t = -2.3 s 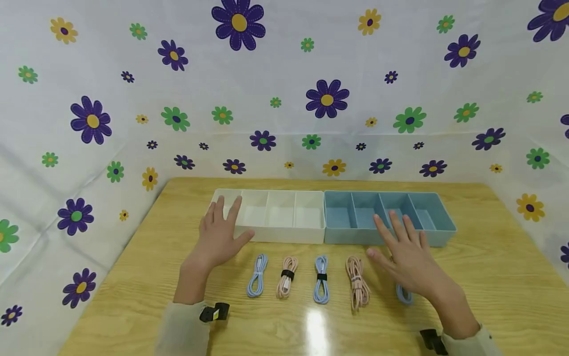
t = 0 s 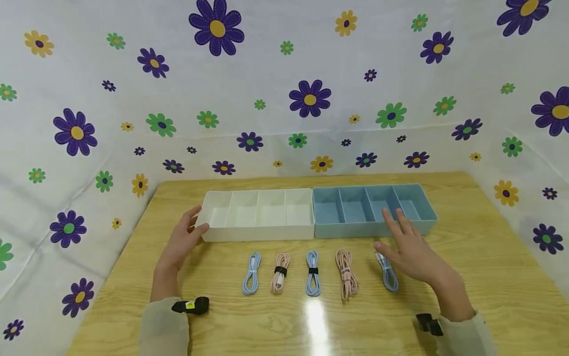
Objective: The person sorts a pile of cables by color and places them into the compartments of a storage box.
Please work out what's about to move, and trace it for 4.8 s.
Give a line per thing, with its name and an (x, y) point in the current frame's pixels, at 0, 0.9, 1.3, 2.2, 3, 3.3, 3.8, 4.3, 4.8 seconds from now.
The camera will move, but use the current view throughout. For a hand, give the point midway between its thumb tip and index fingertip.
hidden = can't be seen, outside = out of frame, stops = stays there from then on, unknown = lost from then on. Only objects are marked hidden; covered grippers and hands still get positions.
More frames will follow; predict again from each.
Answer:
coiled light blue cable: (388, 272) (388, 272) (388, 272) (385, 268) (382, 262) (380, 259) (371, 250) (361, 242) (348, 238)
right hand: (364, 223) (366, 232) (363, 244) (358, 259) (357, 249) (356, 246) (349, 239) (344, 233) (335, 225)

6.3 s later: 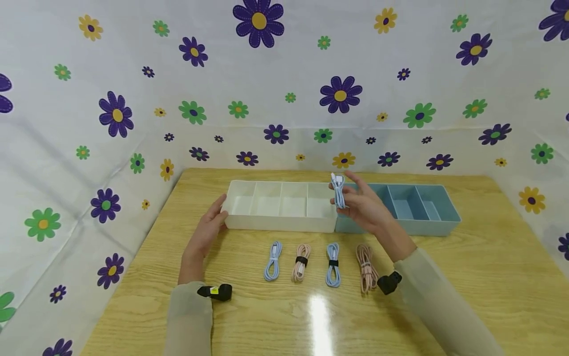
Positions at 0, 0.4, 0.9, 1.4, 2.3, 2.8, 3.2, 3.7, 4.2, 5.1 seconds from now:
coiled light blue cable: (339, 191) (330, 194) (323, 196) (317, 199) (314, 200) (314, 201) stops
right hand: (329, 182) (318, 188) (316, 181) (308, 183) (306, 184) (307, 185) (305, 187) (303, 190) (305, 187) (307, 183)

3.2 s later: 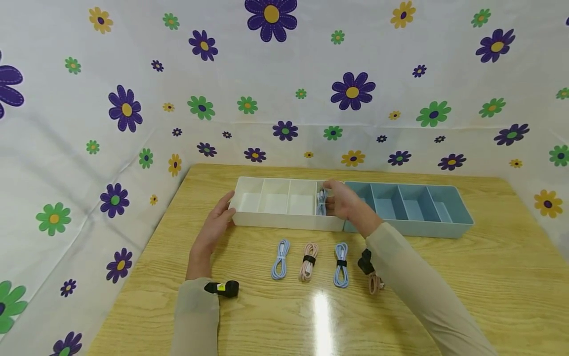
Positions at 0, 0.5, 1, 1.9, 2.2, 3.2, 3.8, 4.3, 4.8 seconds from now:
right hand: (314, 185) (311, 188) (313, 185) (317, 181) (330, 183) (364, 202) (366, 199) (366, 207) (363, 211)

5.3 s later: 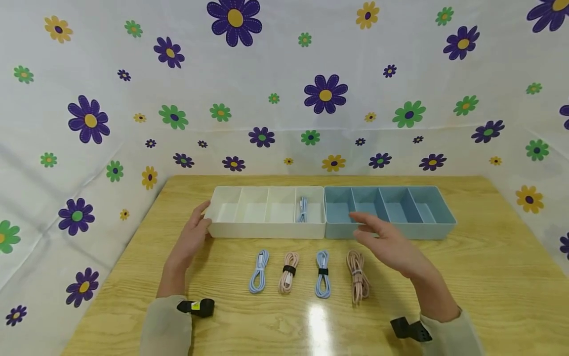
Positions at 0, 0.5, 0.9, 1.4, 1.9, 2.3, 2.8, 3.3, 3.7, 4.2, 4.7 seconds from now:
right hand: (338, 221) (324, 232) (318, 238) (306, 254) (304, 262) (306, 267) (304, 274) stops

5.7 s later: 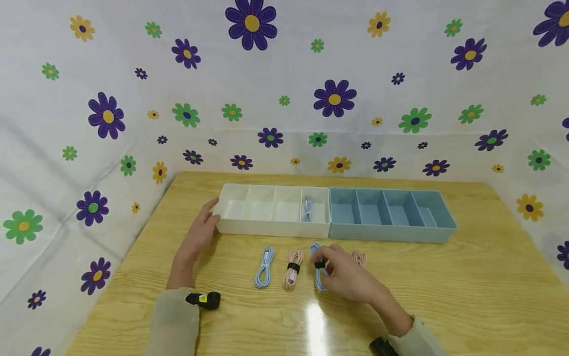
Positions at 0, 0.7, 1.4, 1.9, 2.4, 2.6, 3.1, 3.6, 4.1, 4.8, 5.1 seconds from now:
light blue cable with black strap: (319, 266) (323, 249) (326, 243) (324, 241) (324, 236) (320, 236) (319, 232) (314, 218) (308, 215) (300, 207) (300, 204)
right hand: (307, 264) (309, 247) (312, 237) (312, 236) (310, 228) (308, 230) (309, 222) (304, 208) (297, 205) (293, 198) (289, 199)

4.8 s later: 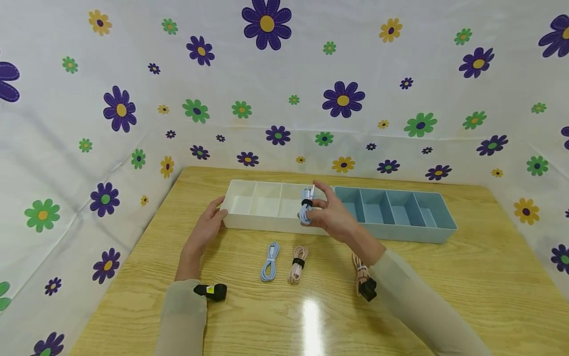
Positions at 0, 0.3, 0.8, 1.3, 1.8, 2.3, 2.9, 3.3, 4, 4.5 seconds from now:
light blue cable with black strap: (307, 205) (306, 201) (301, 199) (298, 195) (295, 198) (289, 202) (284, 202) stops
right hand: (299, 196) (296, 196) (292, 191) (290, 178) (291, 179) (283, 184) (281, 186) (279, 187) (276, 188) (275, 189)

